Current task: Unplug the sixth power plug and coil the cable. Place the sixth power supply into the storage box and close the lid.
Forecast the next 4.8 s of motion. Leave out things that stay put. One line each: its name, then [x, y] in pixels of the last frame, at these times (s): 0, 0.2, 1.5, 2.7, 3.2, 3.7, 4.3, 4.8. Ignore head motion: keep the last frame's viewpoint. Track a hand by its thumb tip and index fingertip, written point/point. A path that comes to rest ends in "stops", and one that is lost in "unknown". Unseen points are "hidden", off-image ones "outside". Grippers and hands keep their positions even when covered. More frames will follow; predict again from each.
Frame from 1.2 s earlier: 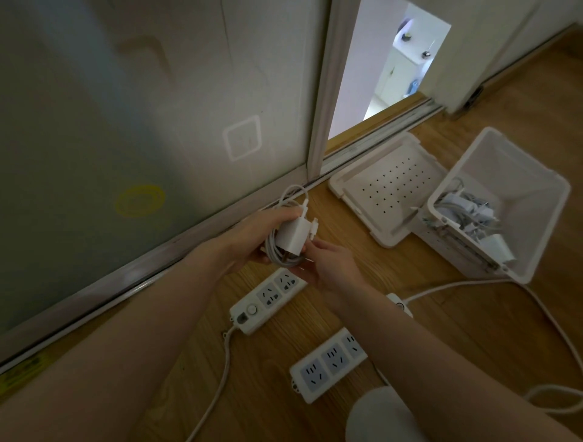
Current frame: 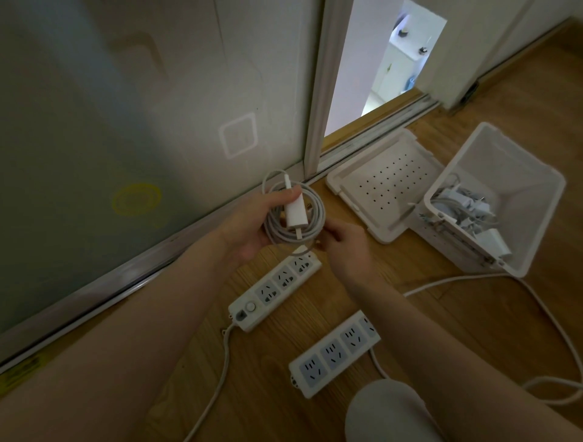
white power adapter with coiled cable: [295, 212] [300, 213] [307, 257] [438, 182] [505, 188] [539, 182] stops
white perforated box lid: [385, 183] [385, 183] [385, 183] [385, 183] [385, 183] [389, 179] [377, 166] [389, 147]
white plastic storage box: [488, 200] [488, 200] [488, 200] [488, 200] [488, 200] [503, 190] [512, 192] [468, 202]
left hand: [304, 191]/[311, 200] [305, 189]/[315, 199] [311, 241]/[318, 252] [416, 203]/[409, 182] [375, 232]/[393, 218] [365, 230]/[384, 219] [367, 217]/[379, 207] [406, 177]/[409, 168]
right hand: [317, 228]/[299, 222] [321, 226]/[308, 214] [344, 215]/[336, 219] [380, 208]/[411, 178] [467, 196]/[501, 191] [421, 198]/[437, 178] [447, 204]/[462, 182] [414, 238]/[415, 213]

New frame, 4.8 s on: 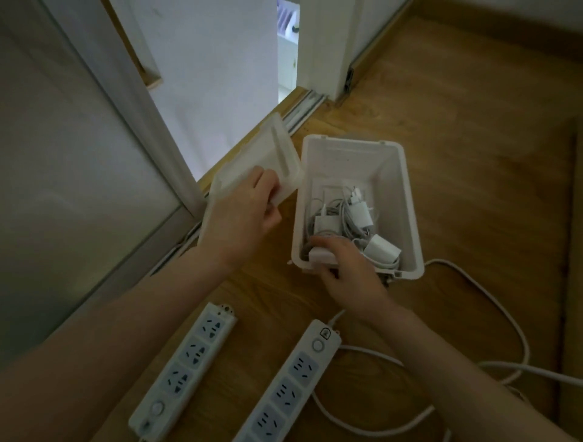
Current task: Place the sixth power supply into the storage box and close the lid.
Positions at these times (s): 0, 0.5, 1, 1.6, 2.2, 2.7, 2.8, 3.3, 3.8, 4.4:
white perforated box lid: [254, 173] [338, 185] [334, 202] [322, 201] [338, 206] [339, 210] [338, 220] [342, 237] [348, 238] [351, 240]
white plastic storage box: [355, 208] [336, 227] [331, 234] [329, 230] [337, 226] [339, 227] [337, 236] [341, 253] [347, 255] [350, 255]
left hand: [279, 204]/[277, 194] [358, 259]/[378, 242] [317, 229]/[318, 201] [307, 263]/[295, 260] [325, 251]/[336, 227] [331, 259]/[348, 242] [350, 277]/[364, 263] [271, 233]/[245, 220] [269, 229]/[267, 230] [266, 240]/[266, 222]
right hand: [315, 262]/[310, 234] [390, 251]/[382, 240] [379, 239]/[372, 231] [371, 236]/[376, 242] [375, 262]/[415, 233] [375, 248]/[395, 231] [371, 259]/[386, 228] [327, 237]/[324, 206] [325, 238]/[324, 207] [302, 278]/[314, 228]

